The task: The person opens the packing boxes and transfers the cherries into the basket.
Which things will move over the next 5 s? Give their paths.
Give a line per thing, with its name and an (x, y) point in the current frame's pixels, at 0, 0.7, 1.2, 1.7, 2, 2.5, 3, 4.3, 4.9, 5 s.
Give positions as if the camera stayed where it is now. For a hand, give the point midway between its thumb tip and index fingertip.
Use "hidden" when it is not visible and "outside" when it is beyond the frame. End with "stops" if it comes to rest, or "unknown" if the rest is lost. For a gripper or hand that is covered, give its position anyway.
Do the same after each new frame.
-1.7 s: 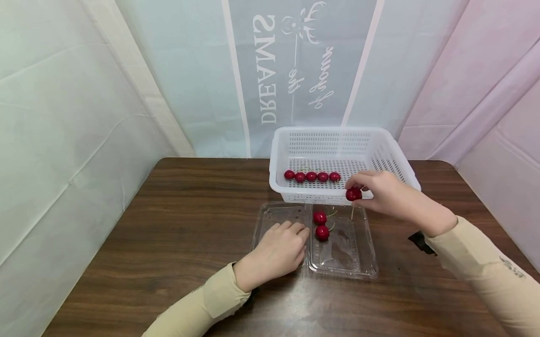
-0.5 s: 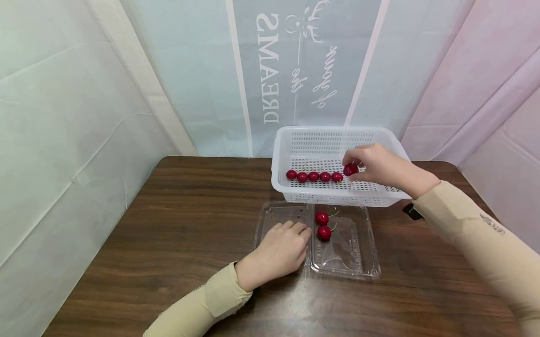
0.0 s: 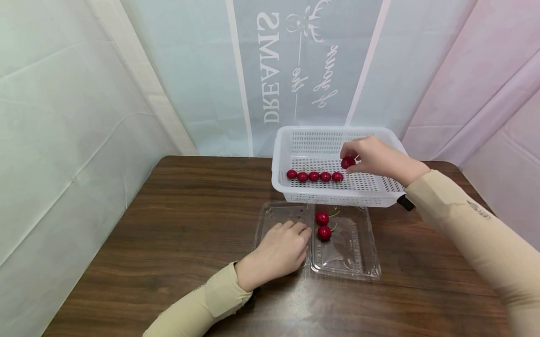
red cherry: (348, 162) (347, 156) (346, 154) (345, 155) (344, 157) (347, 164) (348, 171) (347, 176) stops

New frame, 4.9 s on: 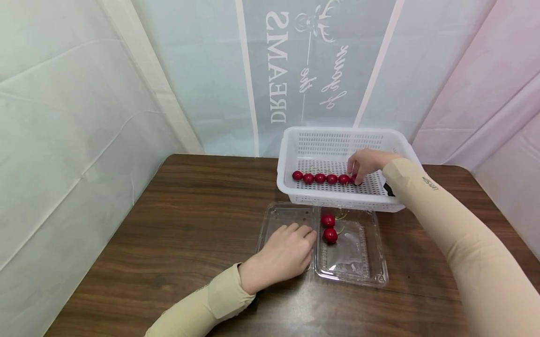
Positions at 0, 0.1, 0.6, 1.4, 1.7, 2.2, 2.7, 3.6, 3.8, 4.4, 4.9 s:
right hand: (359, 179) (359, 179) (359, 168) (369, 160) (373, 167) (372, 183) (367, 203) (351, 226) (349, 231) (340, 236) (338, 241)

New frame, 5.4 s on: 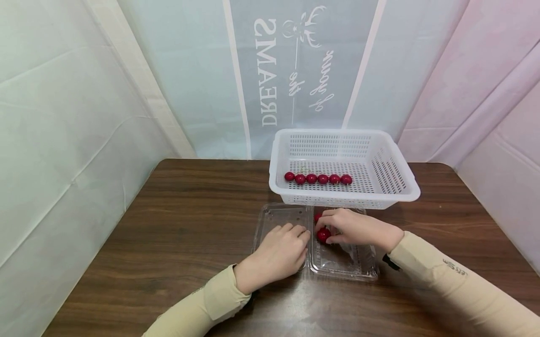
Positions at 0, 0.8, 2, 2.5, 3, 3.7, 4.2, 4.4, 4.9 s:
red cherry: (323, 236) (325, 238) (332, 227) (341, 217) (348, 207) (355, 197) (359, 180) (360, 176) (357, 169)
right hand: (327, 239) (327, 243) (334, 232) (344, 223) (351, 211) (359, 202) (362, 185) (363, 180) (361, 173)

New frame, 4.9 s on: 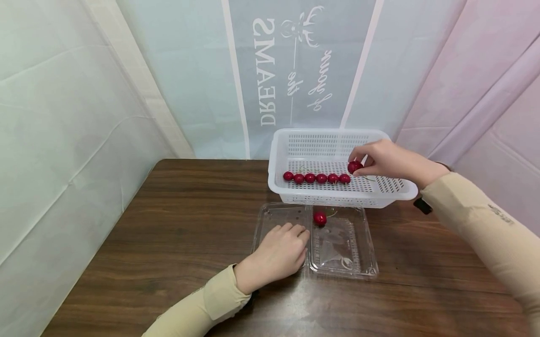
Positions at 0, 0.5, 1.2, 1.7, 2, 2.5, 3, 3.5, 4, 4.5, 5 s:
red cherry: (354, 168) (351, 164) (347, 159) (347, 158) (346, 159) (346, 162) (349, 169) (354, 171) (355, 176) stops
right hand: (359, 172) (355, 167) (352, 162) (351, 161) (351, 160) (353, 163) (355, 170) (361, 173) (362, 178) stops

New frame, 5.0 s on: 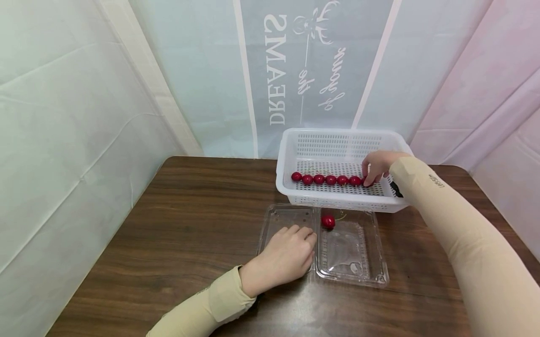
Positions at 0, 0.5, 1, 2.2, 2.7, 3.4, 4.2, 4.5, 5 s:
right hand: (371, 183) (372, 177) (372, 167) (371, 166) (368, 176) (361, 196) (348, 222) (345, 226) (340, 222)

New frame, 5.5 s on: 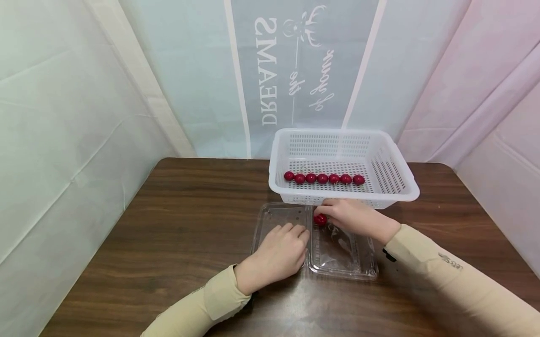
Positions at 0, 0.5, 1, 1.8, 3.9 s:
red cherry: (321, 219) (323, 226) (325, 229) (326, 229) (352, 199)
right hand: (326, 219) (327, 229) (328, 233) (331, 234) (357, 204)

